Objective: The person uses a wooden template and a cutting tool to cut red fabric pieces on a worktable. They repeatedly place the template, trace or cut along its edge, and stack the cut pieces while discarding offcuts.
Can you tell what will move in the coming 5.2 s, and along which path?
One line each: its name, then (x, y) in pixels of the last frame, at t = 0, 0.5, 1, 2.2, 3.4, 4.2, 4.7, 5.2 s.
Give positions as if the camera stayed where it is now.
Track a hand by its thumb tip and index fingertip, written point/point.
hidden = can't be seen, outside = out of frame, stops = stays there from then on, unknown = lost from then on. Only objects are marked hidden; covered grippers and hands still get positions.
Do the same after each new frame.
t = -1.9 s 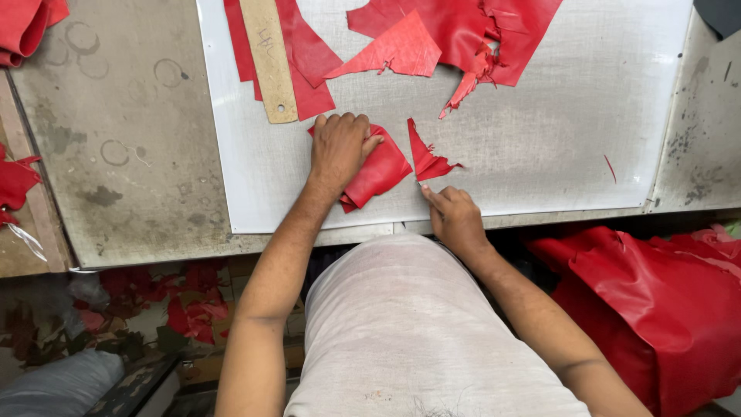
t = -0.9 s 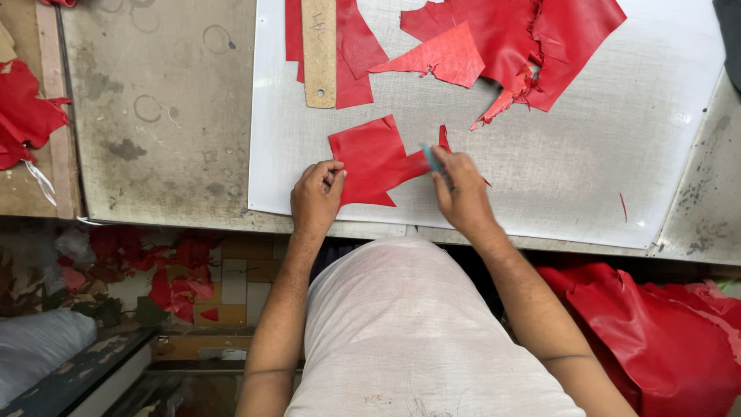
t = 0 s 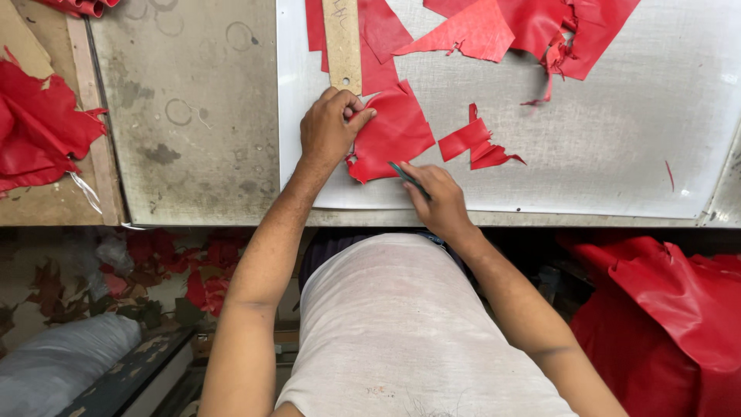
teal cutting knife: (409, 178) (377, 183) (379, 168) (478, 148) (507, 104) (404, 153) (506, 142) (506, 154)
small squarish red leather piece: (391, 132) (379, 131) (381, 122) (383, 41) stops
jagged tapered red leather piece: (527, 21) (527, 21) (527, 21) (527, 21) outside (396, 160) (451, 117) (447, 124)
pale red triangular leather scrap: (469, 32) (469, 32) (469, 32) (469, 32) (451, 160) hidden hidden hidden
small jagged red leather scrap: (489, 152) (489, 152) (489, 152) (466, 128) hidden hidden hidden hidden
left hand: (374, 115)/(358, 114) (360, 116)/(345, 114) (365, 124)/(345, 115) (372, 187)/(362, 180) (431, 178)/(435, 154) (307, 236)/(265, 194) (398, 137)/(385, 109) (396, 151)/(391, 139)
right hand: (406, 185)/(402, 162) (385, 195)/(372, 174) (398, 168)/(377, 162) (469, 159)/(476, 148) (492, 66)/(499, 51) (383, 156)/(359, 132) (483, 141)/(500, 114) (483, 153)/(498, 131)

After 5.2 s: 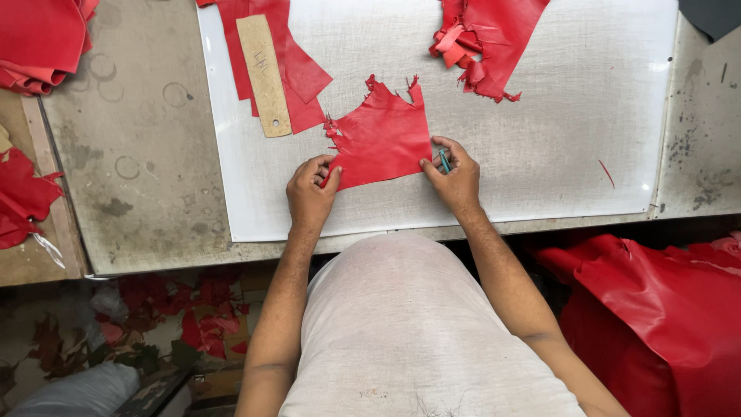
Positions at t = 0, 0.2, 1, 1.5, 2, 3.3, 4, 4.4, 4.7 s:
tan wooden template: (264, 75) (264, 75) (237, 59) (382, 169) (375, 172) (369, 172) (389, 152) (201, 101) (201, 101)
teal cutting knife: (445, 161) (446, 164) (478, 173) (450, 175) (438, 171) hidden (498, 146) (385, 158) (345, 201)
jagged tapered red leather piece: (379, 140) (381, 144) (378, 132) (378, 132) (378, 132) (378, 132) (378, 132) (346, 164) (328, 199)
left hand: (338, 171)/(332, 160) (342, 174)/(335, 163) (237, 108)/(225, 86) (369, 196)/(361, 174) (392, 210)/(379, 179) (391, 207)/(379, 179) (392, 173)/(379, 152) (323, 227)/(310, 220) (320, 226)/(313, 222)
right hand: (423, 163)/(435, 140) (426, 165)/(435, 142) (460, 172)/(460, 161) (433, 182)/(436, 158) (426, 173)/(429, 152) (419, 166)/(391, 153) (479, 139)/(481, 130) (378, 167)/(380, 151) (336, 214)/(330, 207)

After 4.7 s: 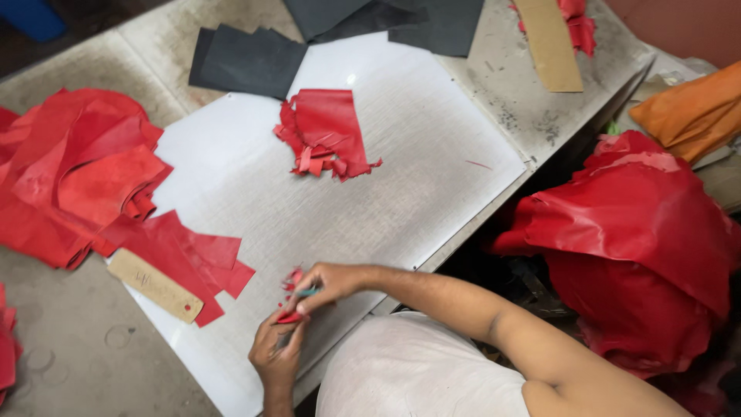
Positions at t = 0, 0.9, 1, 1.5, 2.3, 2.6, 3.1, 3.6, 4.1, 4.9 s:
teal cutting knife: (307, 292) (344, 301) (363, 274) (385, 209) (360, 211) (361, 204) (370, 199) (376, 177) (378, 180) (374, 174)
large ragged red leather piece: (330, 130) (296, 265) (303, 256) (310, 242) (312, 232) (319, 218) (324, 219) (335, 231) stops
left hand: (299, 328)/(290, 328) (293, 265)/(287, 256) (304, 262)/(299, 253) (295, 257)/(267, 242) (276, 285)/(251, 274) (315, 253)/(294, 233) (307, 268)/(278, 251) outside outside outside
right hand: (305, 307)/(297, 305) (335, 314)/(326, 307) (348, 284)/(336, 277) (377, 173)/(357, 178) (356, 222)/(362, 216) (346, 207)/(357, 200) (358, 200)/(369, 198) (371, 179)/(375, 182) stops

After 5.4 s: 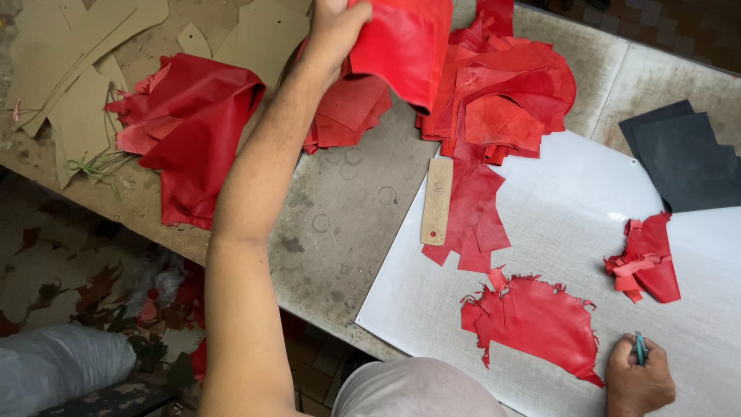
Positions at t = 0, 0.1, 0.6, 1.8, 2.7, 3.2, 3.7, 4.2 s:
teal cutting knife: (640, 350) (641, 348) (637, 359) hidden (609, 345) hidden hidden hidden
bundle of red leather pieces: (399, 46) (378, 64) (369, 106) (396, 114) (400, 127) (411, 117) (413, 116) (397, 127)
long red leather sheet: (347, 110) (347, 110) (347, 110) (347, 110) (347, 110) (347, 110) (259, 94) (205, 111)
left hand: (367, 19)/(364, 0) (346, 69)/(330, 33) (339, 122)/(296, 97) (379, 153)/(381, 145) (381, 154)/(384, 144) (381, 159)/(385, 147) (387, 158)/(381, 154) (376, 158)/(378, 145)

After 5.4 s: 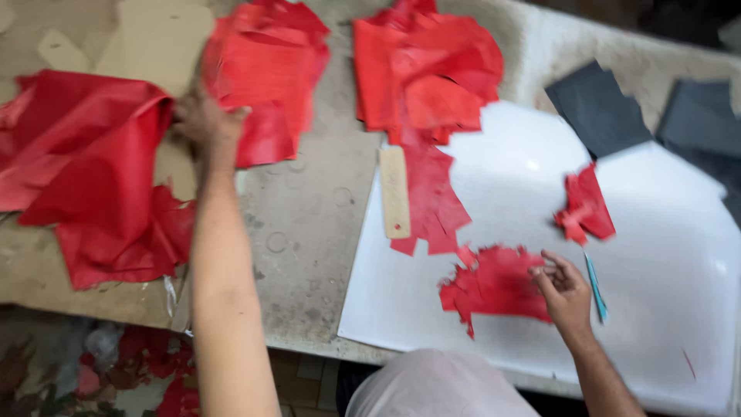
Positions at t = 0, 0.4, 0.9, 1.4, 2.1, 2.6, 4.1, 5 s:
tan wooden template: (394, 192) (394, 192) (394, 192) (394, 192) (394, 192) (394, 192) (477, 205) (543, 300)
teal cutting knife: (595, 286) (629, 248) (615, 275) (617, 276) (622, 307) (629, 323) (648, 302) (645, 306)
large ragged red leather piece: (504, 285) (504, 285) (509, 250) (521, 258) (530, 282) (528, 283) (547, 271) (566, 269)
bundle of red leather pieces: (264, 87) (320, 112) stops
left hand: (242, 108)/(190, 79) (389, 178)/(388, 166) (505, 277)/(509, 268) (533, 292)/(518, 253) (548, 310)/(552, 277) (536, 316)/(542, 290) (489, 247)/(480, 234) (521, 308)/(536, 300)
right hand: (535, 271)/(542, 251) (618, 265)/(628, 253) (599, 271)/(603, 262) (592, 266)/(595, 270) (590, 302)/(590, 292) (596, 317)/(595, 317) (608, 298)/(606, 297) (607, 303)/(615, 299)

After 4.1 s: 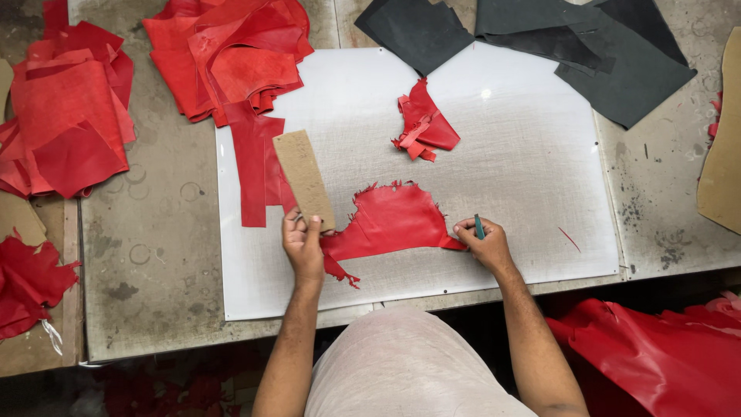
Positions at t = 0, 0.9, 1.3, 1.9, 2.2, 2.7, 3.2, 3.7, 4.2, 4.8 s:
tan wooden template: (303, 181) (400, 249) (409, 236) (403, 240) (393, 243) (397, 243) (386, 239) (405, 232) (403, 237) (396, 213)
teal cutting knife: (479, 227) (483, 232) (467, 242) (463, 246) (412, 233) (419, 230) (439, 238) (429, 266) (364, 267) (463, 254)
large ragged red leather piece: (394, 224) (402, 218) (398, 206) stops
left hand: (312, 219)/(304, 209) (371, 267)/(383, 255) (376, 258)/(375, 246) (369, 264)/(376, 247) (401, 281)/(397, 256) (410, 278)/(402, 255) (411, 260)/(415, 235) (403, 227)/(406, 227) (410, 222)/(422, 221) (387, 236)/(382, 217)
right hand: (454, 232)/(457, 232) (460, 236)/(467, 231) (445, 246)/(449, 231) (444, 248)/(448, 232) (414, 242)/(404, 223) (432, 240)/(407, 228) (439, 240)/(439, 223) (425, 270)/(425, 252) (367, 280)/(361, 258) (496, 243)/(456, 208)

